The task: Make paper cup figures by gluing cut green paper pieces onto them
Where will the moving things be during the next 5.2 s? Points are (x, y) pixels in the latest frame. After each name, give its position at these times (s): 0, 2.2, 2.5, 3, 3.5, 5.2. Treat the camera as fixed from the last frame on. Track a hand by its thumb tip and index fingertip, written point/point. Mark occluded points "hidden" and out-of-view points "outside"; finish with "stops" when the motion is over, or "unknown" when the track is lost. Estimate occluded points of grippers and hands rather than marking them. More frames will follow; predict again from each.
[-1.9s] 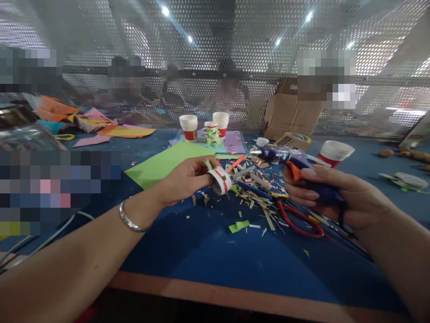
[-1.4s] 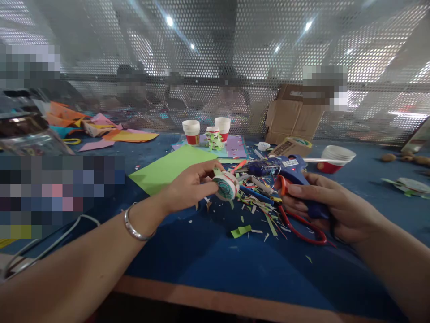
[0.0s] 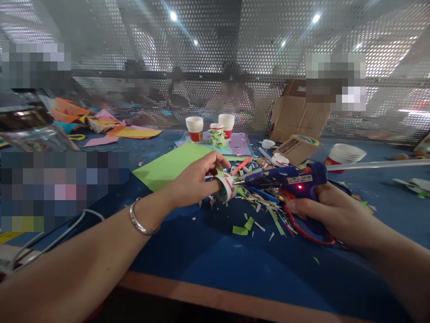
paper cup turtle with teal shell pattern: (225, 187) (225, 177) (225, 178) (225, 177) (225, 178) (222, 169)
left hand: (229, 182)/(228, 170) (228, 174)/(223, 172) (226, 176)/(224, 172) (226, 178)/(225, 172) (227, 178)/(226, 173) (218, 155)/(220, 159)
right hand: (281, 207)/(284, 209) (284, 197)/(277, 198) (286, 200)/(279, 202) (288, 199)/(297, 212) (286, 199)/(282, 203) (285, 183)/(306, 194)

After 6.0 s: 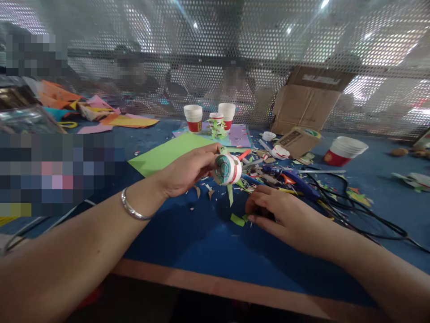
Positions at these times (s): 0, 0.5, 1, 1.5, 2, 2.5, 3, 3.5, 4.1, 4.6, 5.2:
paper cup turtle with teal shell pattern: (228, 170) (230, 174) (235, 181) (236, 184) (237, 187) (237, 186) (237, 188) (226, 166) (227, 166) (229, 167) (225, 182)
small green paper piece: (246, 217) (251, 197) (250, 190) (251, 191) (252, 192) (249, 186) (246, 180) (243, 175) (243, 175) (245, 177) hidden
small green paper piece: (237, 220) (237, 220) (237, 220) (237, 220) (237, 220) (237, 220) (237, 220) (237, 220) (237, 220) (236, 221) (251, 201)
left hand: (221, 167)/(222, 163) (226, 170)/(229, 165) (229, 176)/(233, 172) (232, 179)/(233, 177) (234, 180)/(235, 181) (236, 178)/(233, 180) (235, 180)/(234, 183) (224, 165)/(226, 161) (222, 165)/(221, 160) (223, 166)/(223, 161) (227, 174)/(240, 173)
right hand: (255, 214)/(251, 218) (256, 196)/(254, 199) (254, 191)/(254, 194) (253, 194)/(254, 197) (253, 196)/(255, 200) (251, 195)/(251, 198) (250, 198)/(250, 201) (251, 194)/(252, 194) (240, 224)/(238, 223) (243, 221)/(238, 224) (251, 199)/(251, 202)

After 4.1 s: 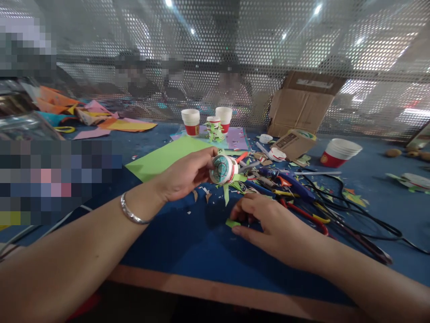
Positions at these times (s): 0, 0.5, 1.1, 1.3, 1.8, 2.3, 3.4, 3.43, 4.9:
paper cup turtle with teal shell pattern: (224, 170) (226, 170) (222, 185) (225, 189) (228, 196) (228, 194) (228, 188) (228, 189) (235, 178)
small green paper piece: (233, 223) (232, 225) (246, 205) (245, 203) (244, 209) (242, 210) hidden hidden hidden
left hand: (218, 169)/(217, 164) (219, 170)/(219, 165) (223, 177)/(236, 176) (226, 179)/(238, 182) (233, 183)/(242, 187) (236, 183)/(244, 190) (233, 176)/(239, 169) (234, 177)/(239, 170) (235, 168)/(233, 160)
right hand: (237, 228)/(235, 226) (240, 225)/(235, 228) (247, 202)/(247, 206) (243, 200)/(247, 202) (240, 208)/(252, 200) (237, 211)/(248, 193) (242, 195)/(247, 174) (242, 196)/(247, 174) (251, 177)/(253, 167)

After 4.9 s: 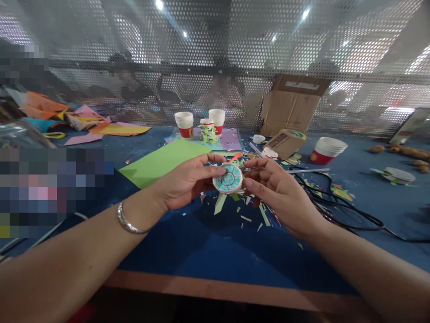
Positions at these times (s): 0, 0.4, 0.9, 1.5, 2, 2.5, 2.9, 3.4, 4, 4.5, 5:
paper cup turtle with teal shell pattern: (228, 179) (226, 187) (226, 192) (228, 172) (232, 173) (228, 165) (227, 166) (228, 169) (232, 178) (233, 135) (208, 115)
left hand: (227, 169)/(225, 161) (229, 175)/(228, 164) (232, 181)/(231, 167) (228, 164)/(229, 161) (231, 168)/(227, 161) (228, 168)/(217, 152) (227, 167)/(213, 150) (229, 169)/(213, 150) (238, 181)/(217, 161) (214, 153)/(197, 145) (222, 163)/(210, 154)
right hand: (242, 177)/(244, 167) (241, 186)/(240, 169) (240, 193)/(240, 171) (237, 186)/(245, 162) (240, 182)/(246, 160) (235, 185)/(240, 184) (236, 186)/(240, 189) (238, 184)/(240, 188) (234, 192)/(237, 169) (234, 145)/(235, 131) (211, 123)/(207, 113)

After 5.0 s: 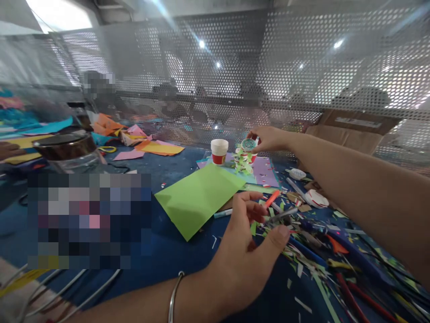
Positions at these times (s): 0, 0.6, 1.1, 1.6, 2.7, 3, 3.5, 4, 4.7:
paper cup turtle with teal shell pattern: (249, 145) (269, 158) (266, 167) stops
paper cup turtle with dark grid pattern: (297, 174) (297, 174) (297, 174) (300, 173) (293, 215) (285, 302) (297, 315) (300, 319) hidden
large green paper sheet: (198, 197) (198, 197) (198, 197) (198, 197) (198, 197) (198, 197) (201, 191) (251, 182) outside
left hand: (288, 225)/(261, 200) (293, 234)/(270, 207) (293, 234)/(271, 209) (290, 229)/(273, 209) (252, 194)/(244, 184) (247, 198)/(246, 194) (228, 200)/(222, 189) (233, 199)/(237, 197) outside
right hand: (251, 153)/(246, 142) (272, 163)/(263, 154) (273, 162)/(271, 158) (289, 171)/(287, 167) (292, 226)/(282, 201) outside/(269, 283) (305, 316)/(288, 278) (339, 283)/(323, 255) outside

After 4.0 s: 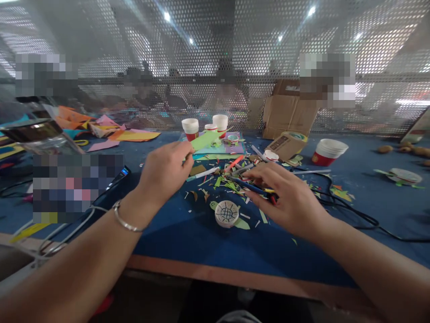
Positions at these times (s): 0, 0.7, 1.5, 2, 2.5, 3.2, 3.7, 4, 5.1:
large green paper sheet: (202, 144) (226, 226) (229, 227) (229, 221) stops
left hand: (190, 158)/(195, 159) (221, 274)/(236, 266) (151, 272)/(172, 262) (165, 244)/(178, 236) (171, 250)/(173, 252) (176, 243)/(169, 248) (175, 241)/(176, 233) (173, 249)/(202, 243) (176, 245)/(175, 246)
right hand: (250, 191)/(243, 178) (304, 270)/(287, 262) (307, 280)/(294, 275) (300, 268)/(300, 274) (300, 268)/(300, 271) (294, 256)/(303, 271) (290, 257)/(303, 271) (292, 258)/(302, 269) (291, 260)/(300, 268)

